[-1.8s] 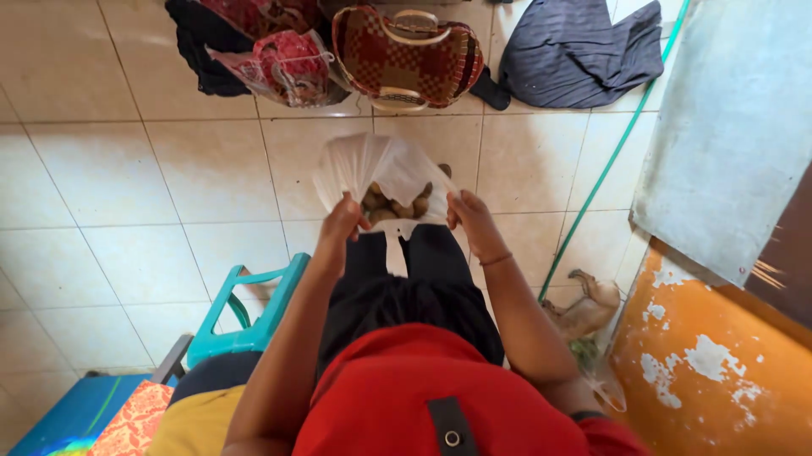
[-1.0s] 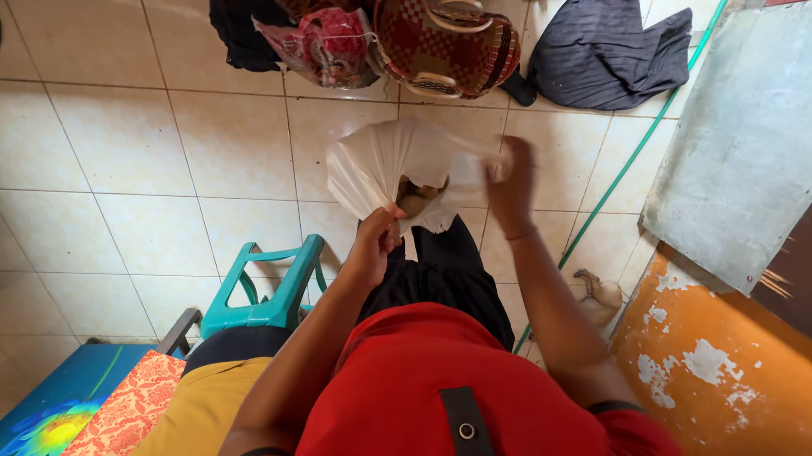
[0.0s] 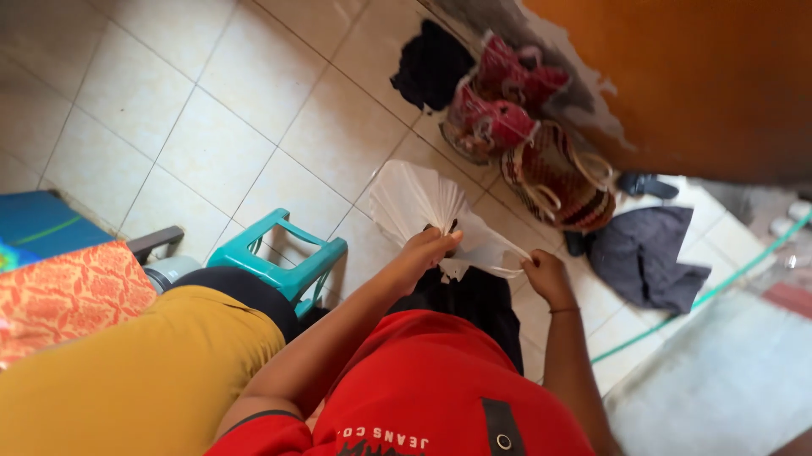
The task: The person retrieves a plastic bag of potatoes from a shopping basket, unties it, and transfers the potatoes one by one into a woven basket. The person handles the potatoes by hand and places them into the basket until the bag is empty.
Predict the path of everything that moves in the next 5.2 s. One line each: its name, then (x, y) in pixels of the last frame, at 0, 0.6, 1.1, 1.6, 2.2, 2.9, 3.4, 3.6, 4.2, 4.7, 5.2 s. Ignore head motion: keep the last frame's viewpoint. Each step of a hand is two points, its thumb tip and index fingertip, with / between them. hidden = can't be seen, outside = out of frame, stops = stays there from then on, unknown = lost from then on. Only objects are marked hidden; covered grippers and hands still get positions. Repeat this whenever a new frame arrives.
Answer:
white plastic bag of potatoes: (434, 222) (414, 205) (197, 129) outside outside outside outside outside outside outside outside
left hand: (456, 234)/(442, 253) (319, 208)/(359, 209) (67, 148)/(138, 143) outside outside outside outside outside outside outside outside
right hand: (520, 263)/(529, 265) (485, 192)/(474, 199) (150, 49)/(172, 73) outside outside outside outside outside outside outside outside

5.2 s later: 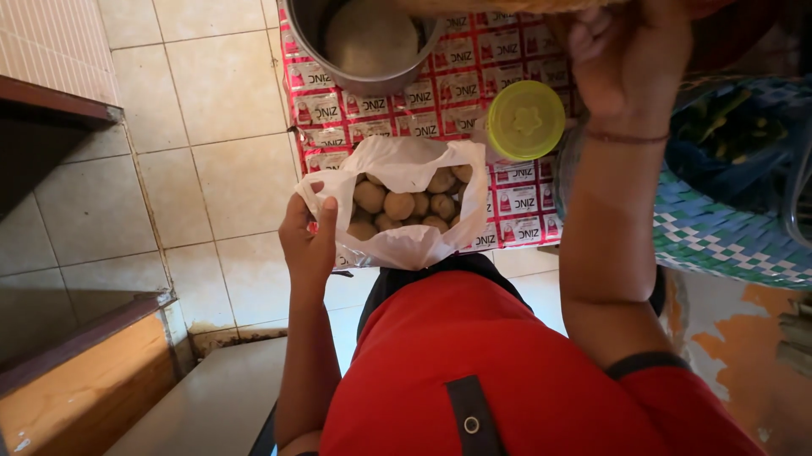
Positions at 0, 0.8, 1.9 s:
conical tan bamboo basket: (520, 5) (470, 21) outside
left hand: (330, 200)/(322, 188) (319, 172)/(320, 171) (622, 228)/(622, 196)
right hand: outside (579, 46)/(568, 43) (809, 220)/outside

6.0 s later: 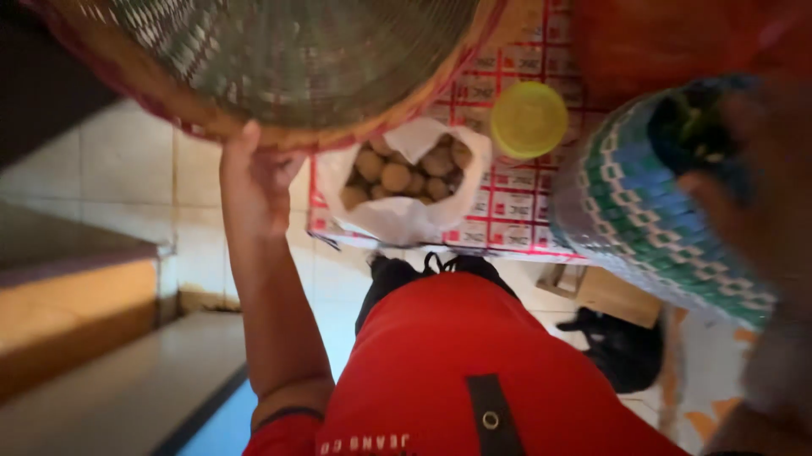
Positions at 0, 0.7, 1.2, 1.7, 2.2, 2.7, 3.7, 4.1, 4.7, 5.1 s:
white plastic bag of potatoes: (403, 177) (384, 170) (418, 190) (476, 203) (450, 212) (502, 204) (465, 206) (465, 206) (458, 193) (477, 190)
round green and red wicker basket: (273, 32) (184, 76) (169, 167) (276, 205) (296, 166) (304, 175) (279, 175) (292, 169) stops
left hand: (247, 128)/(263, 104) (167, 214)/(175, 177) (173, 315)/(170, 277) (260, 313)/(268, 301) (274, 270)/(281, 254) (226, 255)/(237, 253) (339, 275)/(336, 237) (355, 262)/(371, 236) stops

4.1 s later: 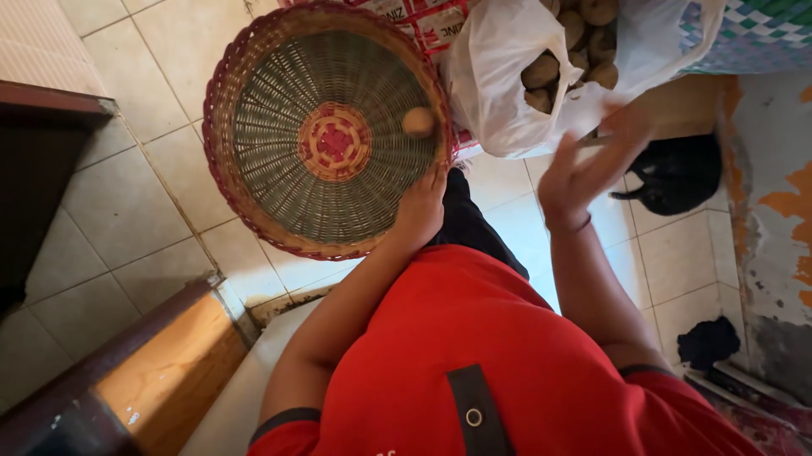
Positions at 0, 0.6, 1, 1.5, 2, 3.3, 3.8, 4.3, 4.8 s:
white plastic bag of potatoes: (552, 70) (538, 62) (535, 59) (542, 59) stops
small blemished potato: hidden hidden hidden (538, 45) hidden (423, 156) stops
dimpled brown potato: hidden hidden hidden hidden hidden (433, 102) (396, 80) (289, 24) (289, 24)
left hand: (437, 199)/(443, 164) (437, 202)/(442, 162) (437, 199)/(441, 161) (436, 196)/(442, 161) (438, 197)/(443, 181) (437, 189)/(440, 161) (437, 193)/(441, 160) stops
right hand: (552, 127)/(584, 108) (459, 101)/(457, 88) (496, 50)/(502, 35) (524, 49)/(562, 13) (413, 161)/(410, 142) (455, 139)/(464, 90) (408, 115)/(413, 72) (546, 32)/(553, 20) (524, 51)/(548, 6)

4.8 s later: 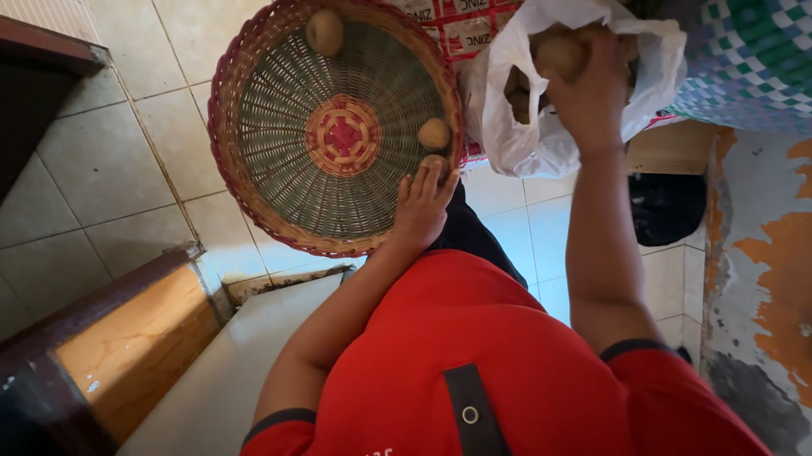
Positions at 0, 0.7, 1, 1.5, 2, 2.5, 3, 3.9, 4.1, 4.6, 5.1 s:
white plastic bag of potatoes: (568, 86) (568, 86) (568, 86) (568, 86) (568, 86) (568, 86) (568, 86) (557, 103) (557, 104) (558, 96) (558, 97)
plump brown potato: (560, 57) (418, 101) (394, 84) stops
oval brown potato: hidden hidden hidden hidden (561, 85) (411, 114) (418, 113) stops
left hand: (442, 207)/(456, 172) (440, 204)/(455, 171) (442, 207)/(456, 171) (443, 206)/(454, 172) (441, 205)/(449, 182) stops
right hand: (550, 78)/(582, 39) (417, 129)/(424, 95) (565, 95)/(564, 89) (546, 74)/(541, 40) (542, 116)/(576, 68) (410, 135)/(419, 97) (583, 104)/(578, 95) (494, 159)/(512, 127) (495, 158)/(511, 120) (521, 149)/(520, 122) (500, 148)/(503, 126)

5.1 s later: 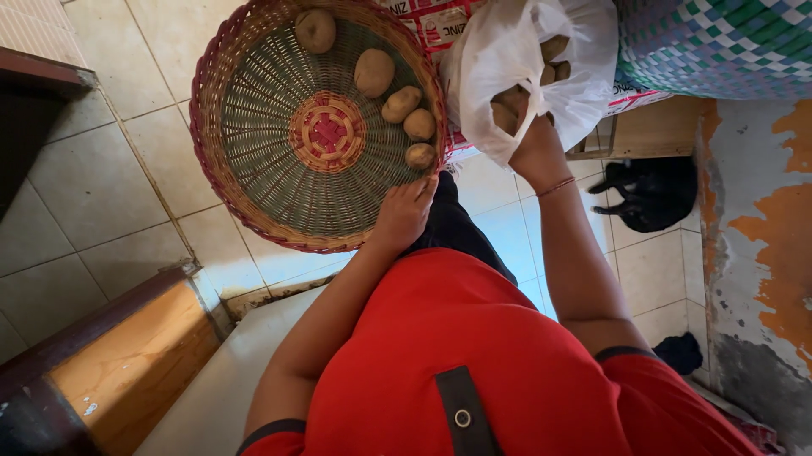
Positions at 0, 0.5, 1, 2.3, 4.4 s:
large heart-shaped potato: (510, 110) (512, 110) (540, 82) (356, 169) (356, 169)
right hand: (484, 130)/(485, 107) (506, 112)/(527, 84) (580, 95)/(574, 59) (498, 120)/(517, 91) unknown

